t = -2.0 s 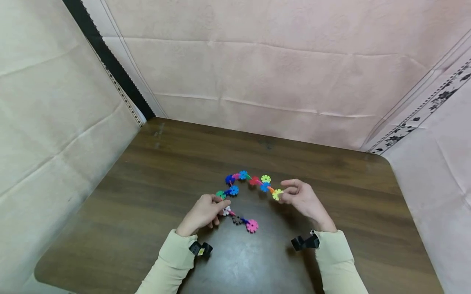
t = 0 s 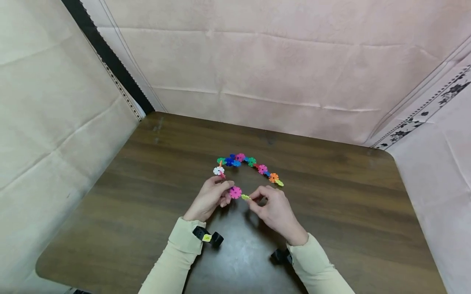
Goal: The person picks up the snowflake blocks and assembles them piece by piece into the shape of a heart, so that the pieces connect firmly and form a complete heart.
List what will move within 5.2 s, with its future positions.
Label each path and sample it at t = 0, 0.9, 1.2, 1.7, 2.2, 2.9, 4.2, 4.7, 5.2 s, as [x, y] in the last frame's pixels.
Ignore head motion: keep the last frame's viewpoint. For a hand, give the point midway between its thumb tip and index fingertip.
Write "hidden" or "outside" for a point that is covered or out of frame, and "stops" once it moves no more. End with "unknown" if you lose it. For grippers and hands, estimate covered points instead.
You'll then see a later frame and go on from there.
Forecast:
multicolored snowflake block chain: [240, 167] [240, 165] [240, 164] [238, 160] [242, 158] [246, 170] [243, 152] [249, 152] [248, 150]
yellow-green snowflake block: [246, 198] [249, 194] [249, 194] [250, 194] [248, 196] [237, 205] [238, 185] stops
left hand: [229, 181] [232, 174] [232, 174] [232, 174] [234, 173] [235, 173] [227, 163] [232, 162] [232, 161]
right hand: [247, 202] [249, 200] [249, 200] [250, 200] [252, 197] [261, 189] [247, 183] stops

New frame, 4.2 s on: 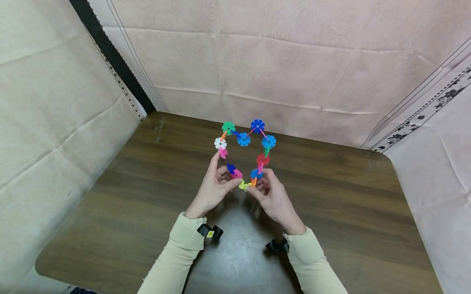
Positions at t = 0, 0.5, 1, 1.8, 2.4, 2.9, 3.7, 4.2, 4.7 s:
multicolored snowflake block chain: [245, 152] [251, 152] [250, 150] [255, 147] [260, 146] [258, 148] [273, 144] [283, 145] [276, 141]
yellow-green snowflake block: [241, 184] [241, 182] [243, 181] [246, 180] [249, 179] [250, 179] [259, 174] [262, 177] [261, 170]
left hand: [230, 162] [235, 161] [234, 161] [234, 162] [238, 163] [245, 169] [258, 182] stops
right hand: [249, 182] [250, 185] [251, 182] [253, 181] [256, 179] [258, 180] [269, 177] [271, 172] [276, 171]

